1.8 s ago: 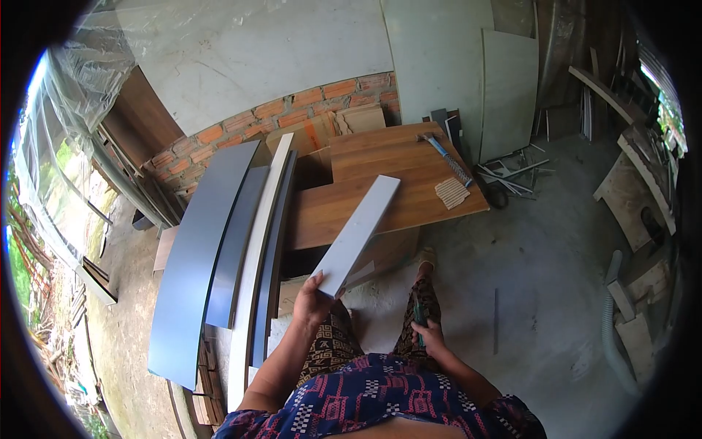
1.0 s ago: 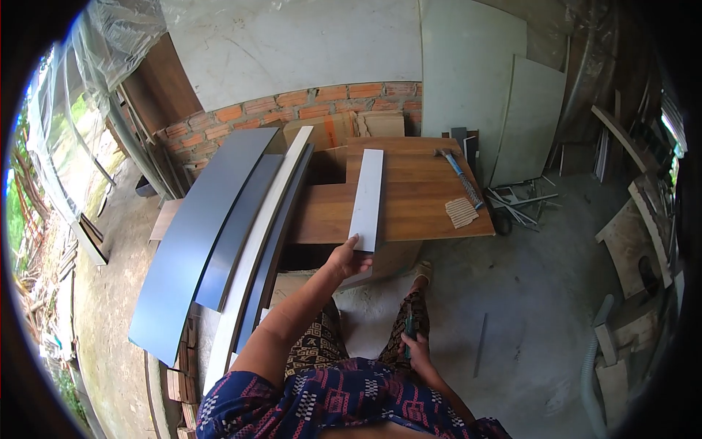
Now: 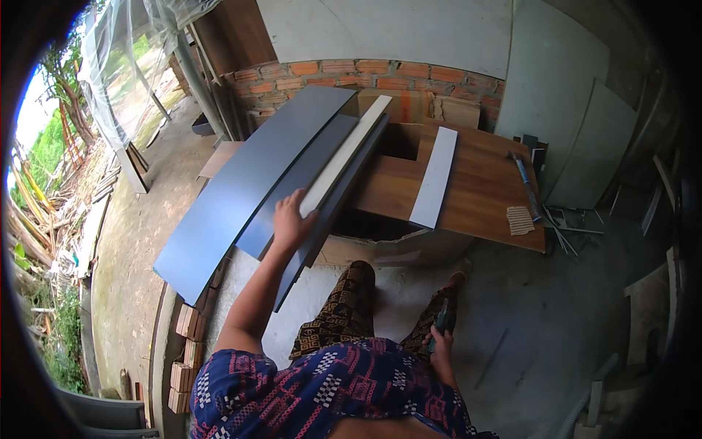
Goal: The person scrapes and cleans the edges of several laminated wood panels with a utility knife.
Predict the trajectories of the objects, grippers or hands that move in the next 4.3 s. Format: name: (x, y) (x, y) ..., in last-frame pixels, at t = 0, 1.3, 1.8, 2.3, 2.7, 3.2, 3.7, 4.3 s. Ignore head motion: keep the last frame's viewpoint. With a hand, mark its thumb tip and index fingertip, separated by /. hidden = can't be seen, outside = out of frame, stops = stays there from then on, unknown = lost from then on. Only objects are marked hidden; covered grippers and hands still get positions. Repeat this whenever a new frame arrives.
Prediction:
short dark grey laminated panel: (297, 178) (289, 185) (295, 187) (294, 185) (301, 192) (303, 184) (317, 191) (334, 193)
left hand: (314, 213)/(300, 188) (252, 243)/(254, 252) (259, 247)/(261, 258) (252, 242)/(250, 244) (273, 254)/(264, 265) (304, 247)/(277, 213) (306, 269)/(285, 233) (293, 279)/(292, 245)

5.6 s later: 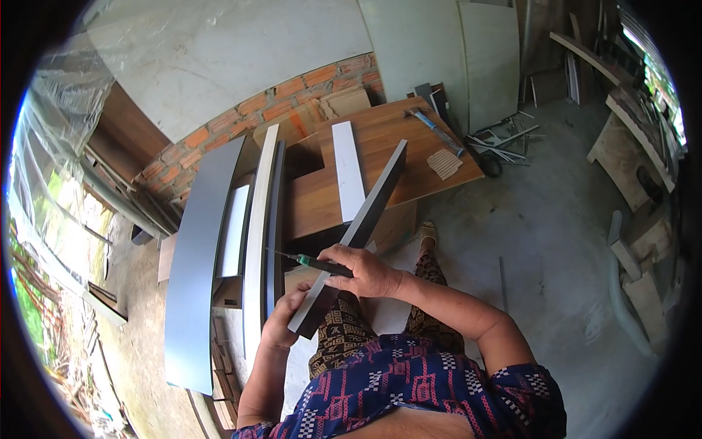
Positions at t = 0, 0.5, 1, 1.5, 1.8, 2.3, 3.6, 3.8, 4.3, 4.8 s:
short dark grey laminated panel: (360, 228) (336, 230) (326, 240) (341, 229) (342, 228) (344, 226) (340, 229) (346, 222) (348, 221) (352, 225)
green utility knife: (316, 263) (312, 236) (295, 306) (338, 246) (372, 207) (410, 153) (361, 218) (393, 179) (422, 165) (383, 228)
left hand: (298, 299)/(319, 285) (307, 306)/(300, 275) (303, 305)/(298, 275) (308, 310)/(301, 279) (310, 308)/(302, 280) (311, 311)/(303, 285) (309, 311)/(302, 286) (311, 311)/(303, 285) (294, 302)/(292, 290) (298, 292)/(306, 276)
right hand: (329, 281)/(322, 259) (322, 258)/(314, 226) (331, 319)/(295, 298) (367, 266)/(341, 240) (391, 224)/(373, 197) (419, 168)/(412, 144) (385, 237)/(366, 211) (407, 196)/(396, 170) (419, 177)/(425, 169) (387, 242)/(374, 240)

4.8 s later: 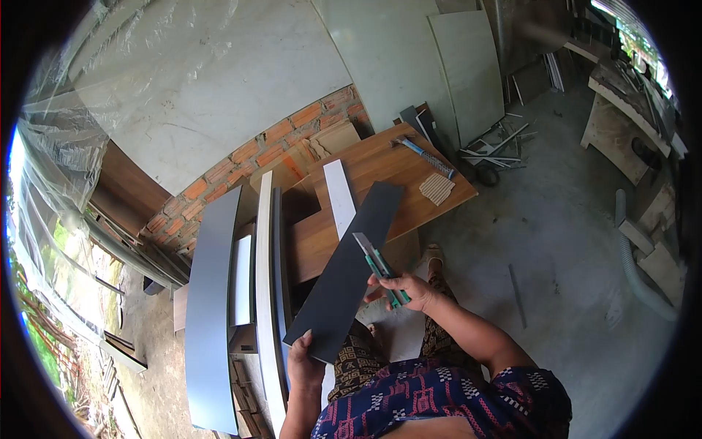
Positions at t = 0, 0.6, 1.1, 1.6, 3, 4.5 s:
short dark grey laminated panel: (349, 269) (355, 267) (354, 258) (331, 261) (334, 258) (322, 217)
green utility knife: (380, 267) (362, 271) (347, 268) (328, 319) (386, 178) (426, 321)
left hand: (306, 337)/(313, 320) (313, 359)/(296, 324) (323, 336)/(318, 314) (313, 333)/(300, 312) (316, 338)/(306, 320) (308, 263)/(320, 253)
right hand: (384, 280)/(373, 279) (362, 287)/(353, 283) (347, 282)/(340, 281) (351, 329)/(327, 305) (396, 187)/(387, 168) (426, 329)/(421, 328)

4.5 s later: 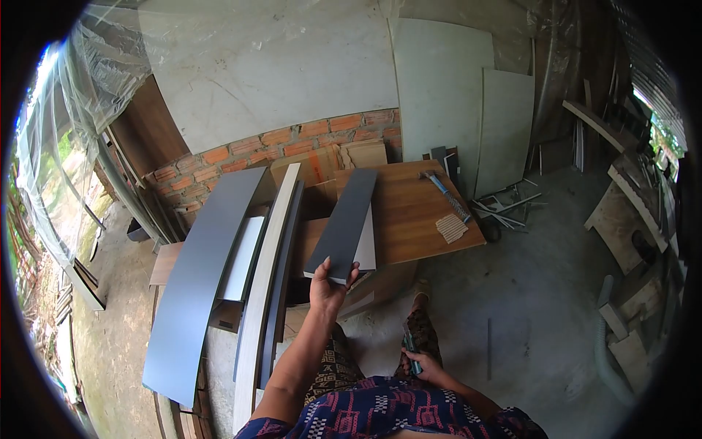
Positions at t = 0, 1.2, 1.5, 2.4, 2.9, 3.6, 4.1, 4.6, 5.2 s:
short dark grey laminated panel: (346, 222) (365, 224) stops
long cream wood-grain strip: (258, 283) (258, 283) (258, 293) (266, 277) (295, 254) (365, 277) (345, 300) (326, 308) (327, 291)
green utility knife: (410, 346) (418, 346) (416, 346) (417, 350) (417, 348) (409, 303) (356, 308) (339, 299) (337, 289)
left hand: (328, 260)/(338, 254) (325, 300)/(316, 290) (263, 325)/(242, 315) (264, 328)/(247, 327) (279, 333)/(262, 321) (330, 337)/(317, 319) (328, 335)/(314, 316) (311, 329)/(296, 313) (270, 327)/(268, 305)
right hand: (408, 353)/(403, 351) (416, 348)/(411, 348) (415, 347)/(408, 348) (416, 347)/(412, 349) (414, 348)/(409, 350) (409, 312)/(396, 310) (354, 313)/(344, 313) (334, 298)/(326, 298) (333, 292)/(324, 290)

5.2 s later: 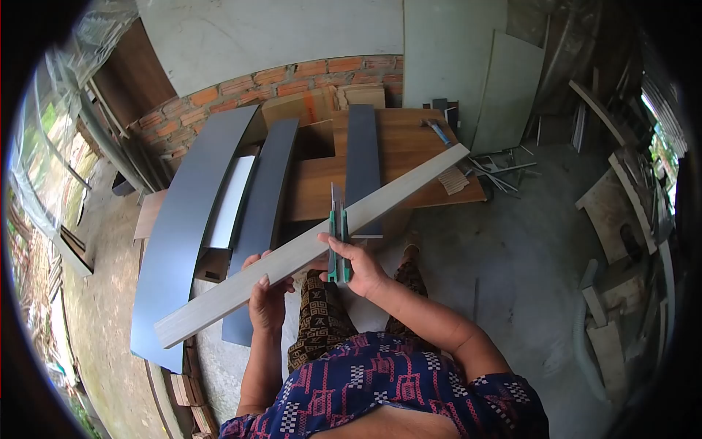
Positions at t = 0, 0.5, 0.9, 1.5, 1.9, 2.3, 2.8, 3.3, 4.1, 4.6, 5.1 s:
long cream wood-grain strip: (322, 237) (326, 221) (328, 220) (342, 214) (344, 212) (349, 210) (333, 209) (319, 233) (330, 232) (340, 222) (339, 217)
green utility knife: (338, 235) (327, 256) (376, 211) (381, 211) (434, 172) (465, 161) (457, 175) (343, 238) (453, 179) (454, 174) (485, 162)
left hand: (263, 279)/(259, 253) (231, 250)/(249, 248) (228, 252)/(245, 249) (233, 248)/(250, 249) (237, 247)/(251, 245) (233, 249)/(252, 243) (244, 254)/(248, 235) (269, 275)/(260, 244) (271, 278)/(265, 253) (265, 273)/(256, 252) (261, 271)/(248, 247)
right hand: (334, 237)/(323, 236) (336, 278)/(331, 247) (376, 233)/(383, 206) (387, 230)/(394, 204) (431, 189)/(440, 169) (461, 169)/(472, 156) (453, 181)/(458, 172) (363, 262)/(356, 228) (453, 187)/(458, 172) (454, 189)/(457, 169) (482, 167)/(489, 160)

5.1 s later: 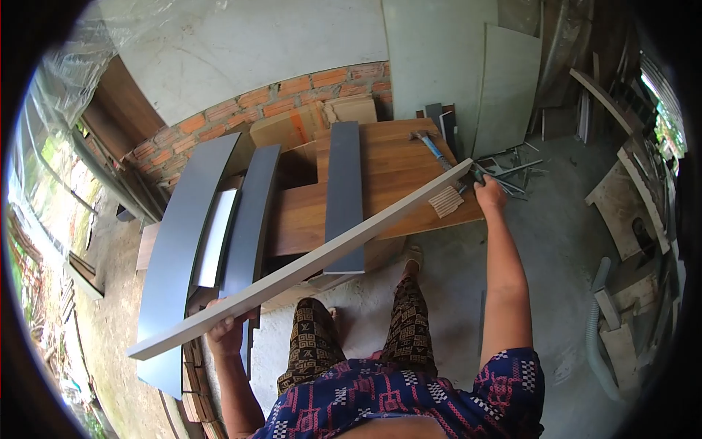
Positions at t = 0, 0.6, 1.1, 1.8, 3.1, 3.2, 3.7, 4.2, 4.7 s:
long cream wood-grain strip: (307, 263) (243, 298) (259, 298) (287, 283) (287, 299) (274, 295) (252, 286) (274, 266) (298, 238)
green utility knife: (479, 178) (196, 340) (244, 316) (348, 266) (354, 242) (333, 225) (291, 202) (299, 206) (356, 222)
left hand: (232, 321)/(220, 296) (229, 317)/(226, 302) (232, 324)/(231, 306) (224, 330)/(221, 294) (236, 364)/(244, 331) (234, 368)/(239, 329) (202, 364)/(231, 336) (256, 363)/(268, 336) (298, 314)/(300, 307)
right hand: (476, 184)/(484, 175) (221, 358)/(197, 331) (270, 338)/(250, 311) (363, 288)/(359, 262) (344, 244)/(341, 246) (323, 224)/(321, 229) (281, 208)/(283, 211) (289, 209)/(293, 213) (350, 226)/(349, 233)

